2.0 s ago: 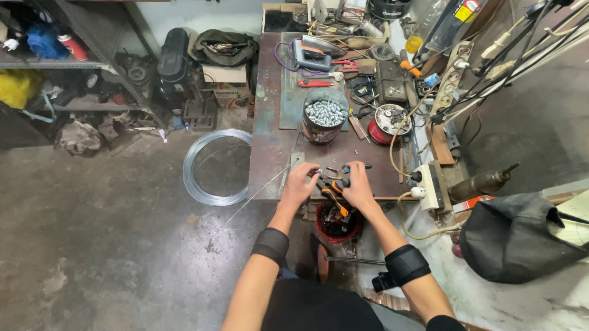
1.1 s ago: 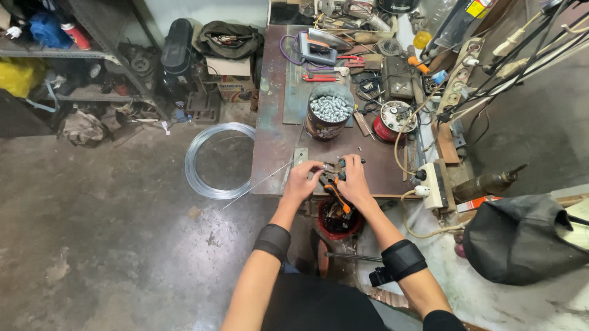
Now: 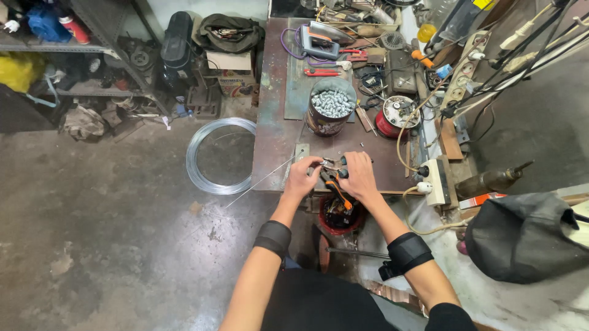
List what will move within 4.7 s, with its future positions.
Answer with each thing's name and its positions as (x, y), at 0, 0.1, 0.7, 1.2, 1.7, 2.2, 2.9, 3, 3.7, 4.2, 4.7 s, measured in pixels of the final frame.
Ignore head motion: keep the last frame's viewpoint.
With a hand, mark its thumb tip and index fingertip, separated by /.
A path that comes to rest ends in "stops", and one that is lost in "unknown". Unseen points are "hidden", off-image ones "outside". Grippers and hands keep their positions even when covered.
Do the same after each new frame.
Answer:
blue-handled pliers: (341, 167) (343, 168) (343, 170) (346, 164) (343, 166) (344, 166) (343, 169) (343, 169) (342, 173) (361, 172) (363, 175)
right hand: (339, 172)/(345, 156) (341, 171)/(344, 158) (337, 173)/(344, 162) (347, 174)/(348, 154) (344, 173)/(344, 153) (346, 175)/(346, 153) (339, 175)/(345, 159) (338, 173)/(345, 161) (340, 178)/(345, 165) (356, 182)/(367, 167) (360, 184)/(369, 168)

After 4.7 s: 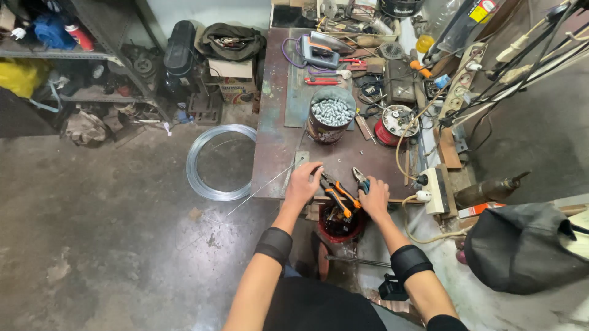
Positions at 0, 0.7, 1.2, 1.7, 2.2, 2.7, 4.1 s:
length of steel wire: (260, 188) (260, 189) (258, 189) (258, 191) (258, 191) (257, 197) (272, 195)
small silver metal piece: (321, 169) (321, 171) (326, 145) hidden hidden hidden hidden
left hand: (322, 169)/(320, 164) (322, 174)/(319, 157) (318, 170)/(313, 148) (314, 168)/(313, 151) (312, 167)/(311, 154) (312, 172)/(305, 162) (296, 211)/(297, 203)
right hand: (360, 191)/(368, 176) (331, 175)/(334, 167) (328, 149)/(326, 146) (331, 104)/(332, 96) (322, 162)/(319, 158) (313, 187)/(311, 182) (317, 189)/(317, 193)

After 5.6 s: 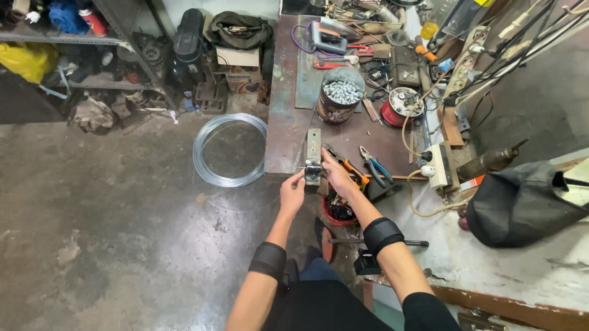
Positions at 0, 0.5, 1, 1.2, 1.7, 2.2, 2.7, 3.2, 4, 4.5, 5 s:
length of steel wire: (287, 173) (288, 169) (293, 168) (292, 168) (291, 167) (292, 167) (291, 169) (290, 170) (288, 171) (284, 167) (265, 173)
metal crank handle: (323, 165) (323, 157) (325, 159) (324, 159) (323, 166) (323, 182) (325, 183) (329, 172) (324, 161) (327, 176) (326, 178)
left hand: (303, 179)/(304, 170) (302, 179)/(303, 170) (304, 180)/(305, 171) (303, 179)/(304, 170) (303, 179)/(304, 172) (304, 180)/(303, 169) (304, 179)/(304, 170) (304, 179)/(304, 172) (303, 180)/(304, 174) (290, 174)/(290, 165) (306, 154)/(305, 152)
right hand: (324, 163)/(322, 148) (324, 165)/(328, 135) (325, 162)/(325, 143) (327, 159)/(323, 145) (324, 175)/(324, 155) (324, 206)/(324, 186) (331, 194)/(330, 187) (336, 169)/(332, 164) (330, 148)/(328, 145) (335, 180)/(333, 180) (333, 190)/(333, 181)

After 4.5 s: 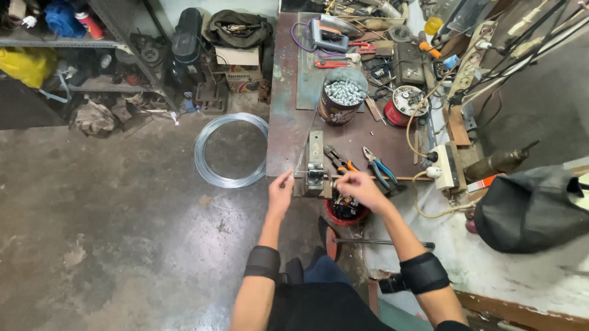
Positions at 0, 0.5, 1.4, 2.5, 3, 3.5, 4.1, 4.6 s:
length of steel wire: (287, 172) (268, 179) (278, 161) (274, 170) stops
left hand: (293, 179)/(293, 170) (310, 160)/(309, 158) (322, 151)/(324, 148) (316, 148)/(320, 144) stops
right hand: (339, 186)/(337, 186) (336, 195)/(337, 186) (348, 183)/(352, 172) (357, 187)/(347, 179) (355, 183)/(346, 178) (340, 186)/(338, 184) (335, 188)/(341, 191) (337, 188)/(341, 187)

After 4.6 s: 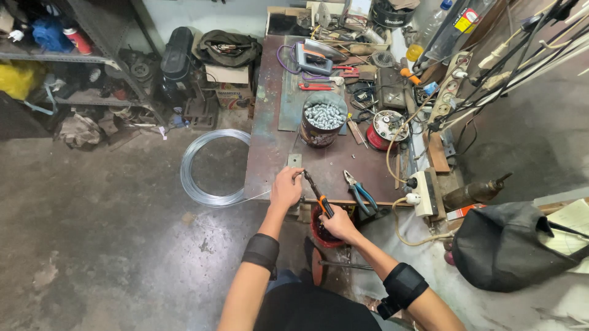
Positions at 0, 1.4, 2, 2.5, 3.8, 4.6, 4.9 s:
orange-handled cutters: (321, 199) (324, 197) (325, 196) (337, 186) (327, 186) (332, 192) (335, 190)
length of steel wire: (253, 198) (254, 202) (256, 207) (255, 208) (255, 212) stops
right hand: (320, 216)/(325, 214) (330, 210)/(332, 201) (329, 210)/(337, 200) (334, 199)/(338, 198) (334, 195)/(329, 196) (341, 201)/(340, 206) (342, 197)/(337, 204)

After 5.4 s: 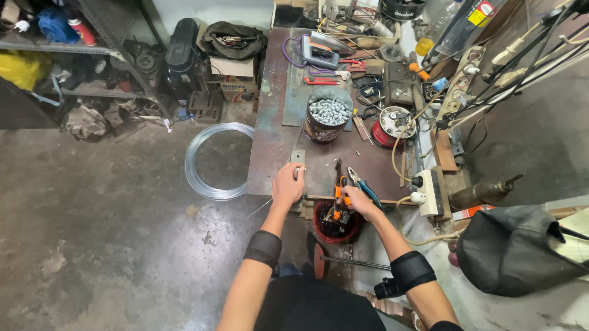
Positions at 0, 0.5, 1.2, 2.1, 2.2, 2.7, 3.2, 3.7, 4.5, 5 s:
length of steel wire: (260, 208) (261, 209) (262, 209) (279, 189) (278, 188) (286, 195) (285, 197) (283, 194) stops
metal crank handle: hidden hidden hidden (310, 202) (311, 203) (313, 203) (314, 203) (311, 195) (313, 185) (313, 183)
left hand: (303, 168)/(303, 167) (303, 169)/(303, 168) (304, 169)/(304, 168) (288, 163)/(292, 156) (282, 163)/(285, 154) (286, 197)/(286, 192) (290, 201)/(290, 197) stops
right hand: (344, 188)/(341, 198) (329, 201)/(339, 199) (327, 206)/(339, 198) (313, 217)/(317, 214) (318, 217)/(319, 213) (317, 215)/(318, 209) (311, 213)/(320, 198) (312, 190)/(313, 202) (313, 194)/(309, 194) (313, 193)/(310, 194)

